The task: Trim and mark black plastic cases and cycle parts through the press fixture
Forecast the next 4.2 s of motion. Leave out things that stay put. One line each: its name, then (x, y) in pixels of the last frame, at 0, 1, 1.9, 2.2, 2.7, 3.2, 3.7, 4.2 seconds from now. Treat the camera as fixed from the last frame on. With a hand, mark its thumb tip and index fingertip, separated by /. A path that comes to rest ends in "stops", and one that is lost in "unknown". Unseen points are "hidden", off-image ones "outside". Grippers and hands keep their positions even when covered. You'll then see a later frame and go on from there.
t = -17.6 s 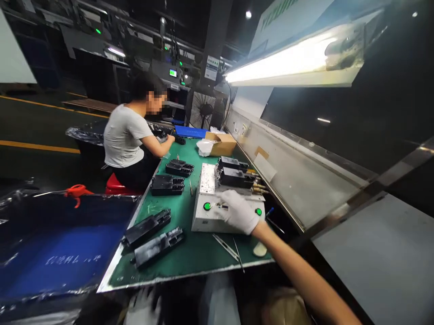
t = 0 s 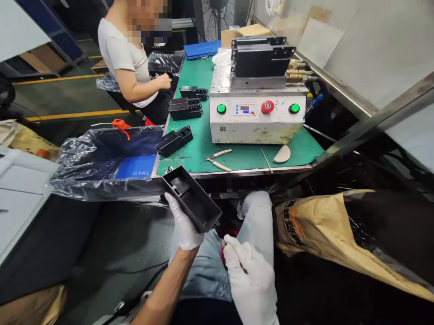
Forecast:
black plastic case: (192, 199) (186, 200) (197, 210) (201, 214) (204, 224) (207, 238) (212, 257) (209, 242)
metal trimming knife: (232, 248) (216, 245) (233, 235) (229, 244) (227, 262) (233, 255) (274, 228) (231, 232)
left hand: (166, 196)/(191, 184) (164, 195)/(177, 181) unknown
right hand: (229, 249)/(225, 238) (216, 246)/(211, 236) (234, 235)/(228, 228) (231, 245)/(228, 245) (228, 257)/(232, 266) (234, 251)/(239, 260) (265, 225)/(259, 230) (230, 230)/(219, 231)

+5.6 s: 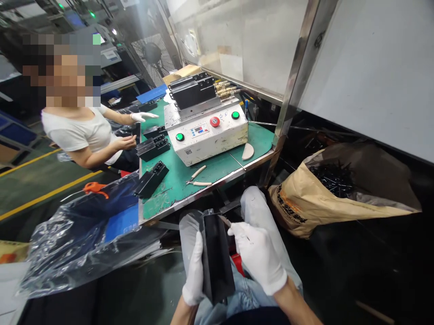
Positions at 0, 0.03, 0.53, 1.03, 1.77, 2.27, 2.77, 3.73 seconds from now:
black plastic case: (217, 257) (217, 257) (220, 263) (219, 259) (215, 239) (190, 210) (170, 187) (166, 188)
black plastic case: (151, 180) (151, 180) (151, 180) (151, 180) (151, 180) (151, 180) (151, 180) (113, 214)
metal trimming knife: (232, 227) (231, 226) (225, 218) (225, 227) (216, 255) (229, 250) (230, 272) (211, 228)
right hand: (234, 225)/(226, 236) (232, 223)/(227, 236) (227, 218)/(220, 215) (225, 224)/(226, 227) (219, 254)/(222, 256) (230, 247)/(236, 266) (219, 269)/(218, 270) (209, 232)/(206, 237)

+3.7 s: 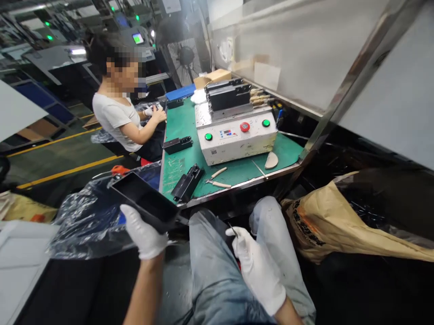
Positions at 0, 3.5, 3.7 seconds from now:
black plastic case: (146, 200) (240, 265) (242, 265)
metal trimming knife: (235, 232) (261, 213) (270, 209)
left hand: (125, 206)/(131, 191) (234, 230)/(242, 231) (234, 231)/(248, 241)
right hand: (235, 236)/(228, 240) (262, 210)/(262, 217) (270, 208)/(266, 214)

